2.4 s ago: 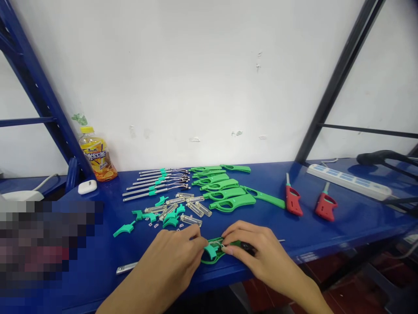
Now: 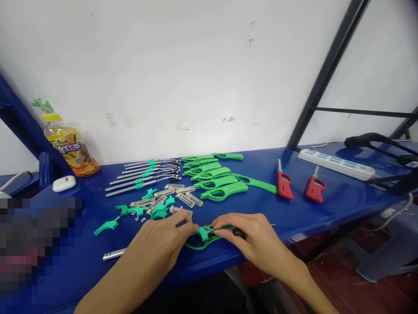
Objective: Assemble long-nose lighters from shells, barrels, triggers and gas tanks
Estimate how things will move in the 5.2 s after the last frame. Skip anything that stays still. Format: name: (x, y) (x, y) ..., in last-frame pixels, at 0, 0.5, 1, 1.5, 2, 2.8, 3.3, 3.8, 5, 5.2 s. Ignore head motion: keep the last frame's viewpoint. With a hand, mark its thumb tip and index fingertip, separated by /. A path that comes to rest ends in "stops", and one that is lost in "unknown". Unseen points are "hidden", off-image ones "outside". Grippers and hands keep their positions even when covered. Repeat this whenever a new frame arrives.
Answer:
green lighter shell half: (212, 235) (212, 237) (211, 237) (210, 237) (209, 238) (209, 237) (208, 237) stops
metal barrel with teal collar: (116, 254) (116, 254) (116, 254) (116, 254) (116, 254) (116, 254) (116, 254) (116, 254) (166, 242) (149, 249)
small screwdriver: (242, 233) (242, 234) (243, 237) (238, 237) (235, 238) (264, 229) (238, 242) (232, 237) (262, 231) (263, 230)
left hand: (181, 229)/(197, 231) (193, 242)/(196, 245) (178, 239)/(195, 237) (181, 240)/(192, 241) (175, 240)/(197, 236) (177, 239)/(196, 234) (177, 243)/(198, 237) (181, 242)/(198, 242) (165, 241)/(174, 247) (171, 244)/(185, 240)
right hand: (216, 232)/(212, 233) (214, 237)/(213, 240) (216, 240)/(211, 243) (213, 237)/(209, 240) (211, 238)/(208, 242) (212, 235)/(210, 243) (212, 234)/(208, 240) (209, 234)/(207, 240) (210, 234)/(206, 241) (209, 233)/(204, 230)

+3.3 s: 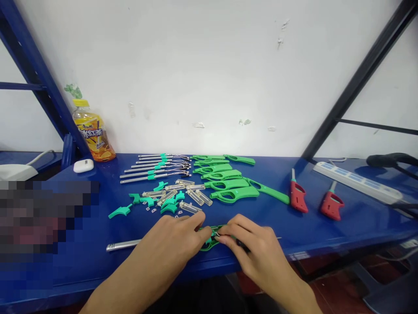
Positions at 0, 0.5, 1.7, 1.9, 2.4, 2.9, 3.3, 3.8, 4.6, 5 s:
green lighter shell half: (216, 236) (213, 236) (210, 236) (213, 234) (210, 235) (210, 234) (205, 236) (201, 237) stops
metal barrel with teal collar: (124, 245) (124, 245) (177, 235) (160, 238) (107, 250) (151, 242) stops
small screwdriver: (248, 247) (242, 240) (276, 239) (278, 238) (277, 239) (251, 242) (252, 235) (257, 221) (265, 200) (265, 200)
left hand: (184, 238)/(205, 234) (189, 237)/(205, 240) (173, 234)/(181, 241) (179, 237)/(192, 236) (181, 234)/(193, 243) (156, 214)/(172, 212) (160, 211)/(170, 212) (157, 209)/(169, 211) (169, 213)/(175, 219) (165, 210)/(170, 216)
right hand: (222, 234)/(217, 239) (218, 234)/(216, 239) (219, 234)/(213, 240) (219, 232)/(213, 229) (220, 230)/(207, 226) (231, 227)/(222, 228) (235, 221)/(231, 218) (246, 210)/(249, 217) (212, 205)/(201, 184) (187, 210)/(190, 206)

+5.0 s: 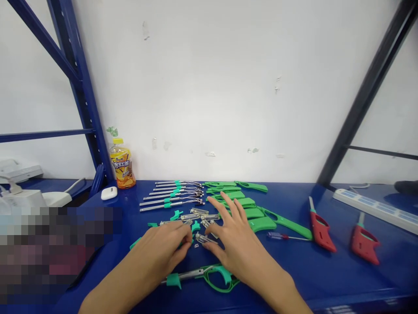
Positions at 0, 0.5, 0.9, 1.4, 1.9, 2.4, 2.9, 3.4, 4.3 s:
metal barrel with teal collar: (174, 279) (174, 279) (174, 279) (174, 279) (174, 279) (174, 279) (174, 279) (174, 279) (196, 271)
clear gas tank: (205, 240) (208, 230) (207, 221) (207, 220) (204, 222) (201, 223) (199, 225) (200, 224) (238, 236)
left hand: (183, 241)/(187, 248) (182, 240)/(190, 246) (187, 222)/(197, 225) (186, 220)/(192, 224) (181, 219)/(189, 225) (178, 222)/(186, 240) (166, 233)/(181, 247) (169, 226)/(179, 249) (189, 266)/(201, 277)
right hand: (205, 242)/(207, 238) (209, 228)/(209, 230) (209, 223)/(204, 218) (210, 225)/(205, 220) (207, 228)/(203, 223) (207, 233)/(198, 226) (210, 237)/(198, 224) (209, 236)/(198, 222) (245, 268)/(247, 256)

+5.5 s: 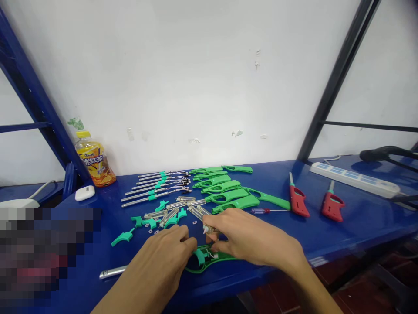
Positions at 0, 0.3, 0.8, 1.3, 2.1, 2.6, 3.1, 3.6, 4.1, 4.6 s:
metal barrel with teal collar: (114, 272) (114, 272) (114, 272) (109, 279) (122, 272) stops
clear gas tank: (210, 229) (206, 232) (205, 231) (206, 227) (219, 215) (220, 224) (219, 226) (221, 228) (222, 229) (224, 232)
left hand: (176, 248)/(188, 260) (175, 246)/(187, 259) (178, 246)/(193, 251) (180, 246)/(192, 251) (191, 232)/(201, 232) (196, 231)/(206, 233) (199, 233)/(206, 238) (200, 230)/(206, 236) (201, 231)/(205, 239) (203, 234)/(206, 243)
right hand: (215, 245)/(214, 242) (210, 240)/(214, 244) (208, 237)/(213, 243) (209, 232)/(215, 237) (204, 232)/(227, 228) (214, 232)/(216, 234) (214, 235)/(214, 236) (214, 238)/(216, 239) (216, 241)/(215, 239) (218, 243)/(218, 244)

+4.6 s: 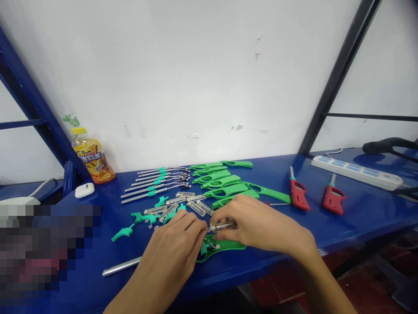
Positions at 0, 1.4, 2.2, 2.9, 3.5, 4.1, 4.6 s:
metal barrel with teal collar: (122, 266) (122, 266) (122, 266) (176, 247) stops
left hand: (201, 228)/(205, 237) (199, 231)/(204, 237) (200, 230)/(204, 237) (168, 247)/(174, 251) (167, 243)/(169, 256) (162, 245)/(169, 259) (167, 242)/(172, 256)
right hand: (217, 237)/(217, 238) (217, 238)/(220, 241) (214, 243)/(218, 244) (220, 248)/(216, 234) (223, 249)/(220, 237) stops

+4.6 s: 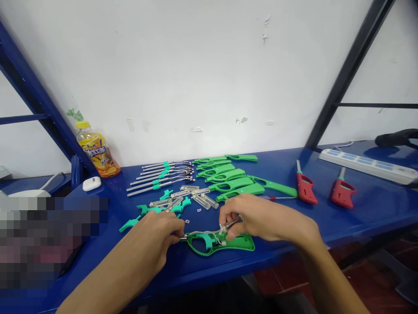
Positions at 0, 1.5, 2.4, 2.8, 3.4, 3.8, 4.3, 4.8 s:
metal barrel with teal collar: (183, 236) (184, 230) (141, 234) stops
left hand: (172, 233)/(178, 246) (184, 226)/(182, 237) (190, 225)/(203, 230) (188, 226)/(205, 229) stops
right hand: (227, 242)/(225, 232) (226, 234)/(224, 226) (226, 233)/(227, 222) (225, 231)/(227, 224) (227, 230)/(229, 224) (225, 230)/(228, 225) (230, 234)/(228, 231) (233, 234)/(232, 233)

